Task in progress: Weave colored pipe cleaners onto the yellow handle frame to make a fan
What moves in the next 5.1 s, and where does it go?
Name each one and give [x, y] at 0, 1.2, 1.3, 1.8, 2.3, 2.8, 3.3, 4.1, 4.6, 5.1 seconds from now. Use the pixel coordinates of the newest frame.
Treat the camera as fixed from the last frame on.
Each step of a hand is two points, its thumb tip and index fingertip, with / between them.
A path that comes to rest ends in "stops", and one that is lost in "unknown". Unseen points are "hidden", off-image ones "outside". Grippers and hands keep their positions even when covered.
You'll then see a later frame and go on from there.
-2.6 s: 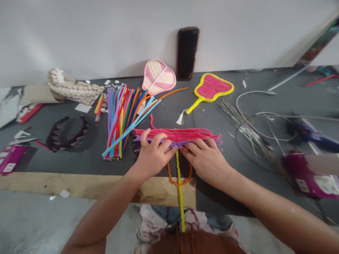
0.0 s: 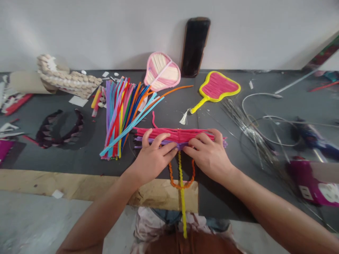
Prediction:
pipe cleaner fan with yellow handle: [180, 146] [178, 149] [178, 148] [184, 148] [185, 145] [186, 146] [184, 147] [197, 155] [198, 160] [194, 155]
left hand: [172, 154]/[178, 151] [165, 163]/[173, 158] [179, 179]/[180, 166] [194, 191]/[191, 168] [195, 177]/[189, 154] [194, 174]/[188, 153] [176, 144]/[179, 135] [197, 137]/[193, 137] [199, 139]/[197, 137] [205, 136]/[200, 138]
right hand: [189, 147]/[187, 151] [205, 152]/[194, 146] [215, 154]/[203, 147] [224, 164]/[213, 158] [196, 164]/[192, 148] [197, 159]/[189, 145] [199, 132]/[188, 125] [218, 117]/[204, 121] [231, 149]/[231, 150] [221, 138]/[216, 140]

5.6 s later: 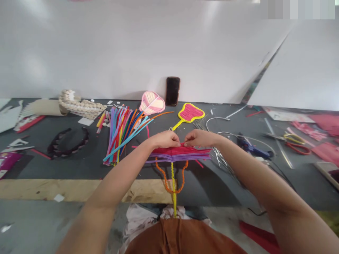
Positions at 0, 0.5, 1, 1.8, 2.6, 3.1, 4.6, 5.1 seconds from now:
purple pipe cleaner: hidden hidden hidden hidden hidden hidden [128, 123] [133, 117]
left hand: [179, 145]/[177, 148] [177, 145]/[176, 148] [176, 145]/[175, 147] [167, 141]/[171, 139] [166, 171]/[165, 154] [123, 151]/[123, 147] [118, 141]/[121, 142] [123, 147]/[122, 143]
right hand: [183, 146]/[187, 148] [185, 145]/[188, 150] [181, 142]/[186, 149] [182, 141]/[178, 141] [177, 162]/[171, 154] [176, 153]/[171, 150] [119, 130]/[124, 137] [123, 121]/[125, 127]

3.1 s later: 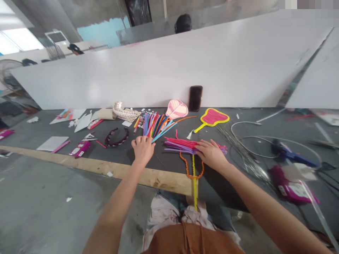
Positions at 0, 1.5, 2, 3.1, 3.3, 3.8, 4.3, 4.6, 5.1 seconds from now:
purple pipe cleaner: hidden [157, 123] [162, 118] [190, 133] [192, 131] [200, 138] [224, 153] [214, 156] [200, 154]
purple pipe cleaner: hidden [158, 122] [160, 120] [194, 132] [195, 130] [196, 135] stops
purple pipe cleaner: hidden [157, 122] [162, 118] [191, 132] [193, 132] [199, 137] [205, 136] stops
left hand: [153, 144]/[153, 141] [149, 136]/[151, 138] [153, 142]/[152, 139] [180, 133]/[183, 129] [183, 131]/[185, 132] [190, 137]/[189, 135] [189, 153]/[190, 153] [188, 151]/[188, 154] [175, 141]/[178, 144]
right hand: [198, 151]/[193, 148] [150, 128]/[153, 134] [154, 120]/[156, 125] [192, 132]/[193, 133] [197, 128]/[195, 129] [208, 137]/[205, 139] [205, 153]/[206, 157] [200, 154]/[201, 158] [200, 155]/[201, 157]

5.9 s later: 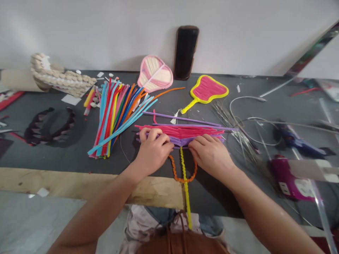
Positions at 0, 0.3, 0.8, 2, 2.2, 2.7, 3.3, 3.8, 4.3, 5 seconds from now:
left hand: [171, 146]/[172, 148] [171, 143]/[171, 146] [173, 142]/[173, 146] [173, 144]/[179, 144] [175, 144]/[182, 145] [175, 146]/[181, 146] [174, 145]/[181, 145] [177, 145]/[181, 144] [178, 145]/[179, 146] [165, 142]/[164, 145]
right hand: [191, 147]/[192, 149] [191, 146]/[191, 148] [192, 146]/[191, 147] [192, 144]/[191, 147] [191, 145]/[191, 147] [212, 150]/[210, 143] [199, 146]/[196, 139] [190, 146]/[189, 148] [183, 143]/[185, 144] [183, 143]/[185, 144]

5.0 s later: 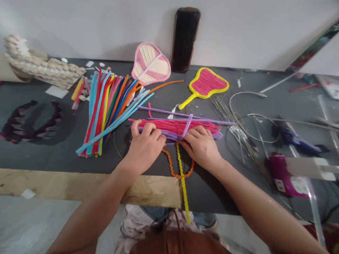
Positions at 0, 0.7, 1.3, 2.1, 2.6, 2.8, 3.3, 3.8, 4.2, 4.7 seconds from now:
left hand: [162, 139]/[161, 143] [153, 140]/[155, 140] [158, 143]/[165, 143] [172, 149]/[170, 145] [174, 140]/[169, 143] [175, 139]/[170, 145] [176, 141]/[173, 142] [173, 141]/[172, 141] [175, 139]/[174, 139] [176, 139]/[178, 139]

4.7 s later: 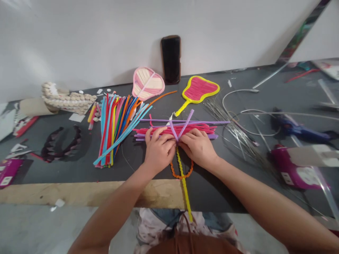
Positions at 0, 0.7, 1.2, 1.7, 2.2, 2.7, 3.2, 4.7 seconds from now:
left hand: [175, 143]/[177, 144] [175, 142]/[175, 146] [172, 140]/[171, 144] [170, 140]/[170, 144] [167, 140]/[166, 145] [175, 157]/[173, 159] [179, 159]/[178, 147] [170, 143]/[171, 147]
right hand: [179, 142]/[181, 144] [180, 139]/[176, 137] [182, 138]/[179, 141] [177, 144]/[176, 145] [185, 147]/[182, 151] [185, 148]/[182, 151] [184, 143]/[184, 147] [183, 143]/[179, 147]

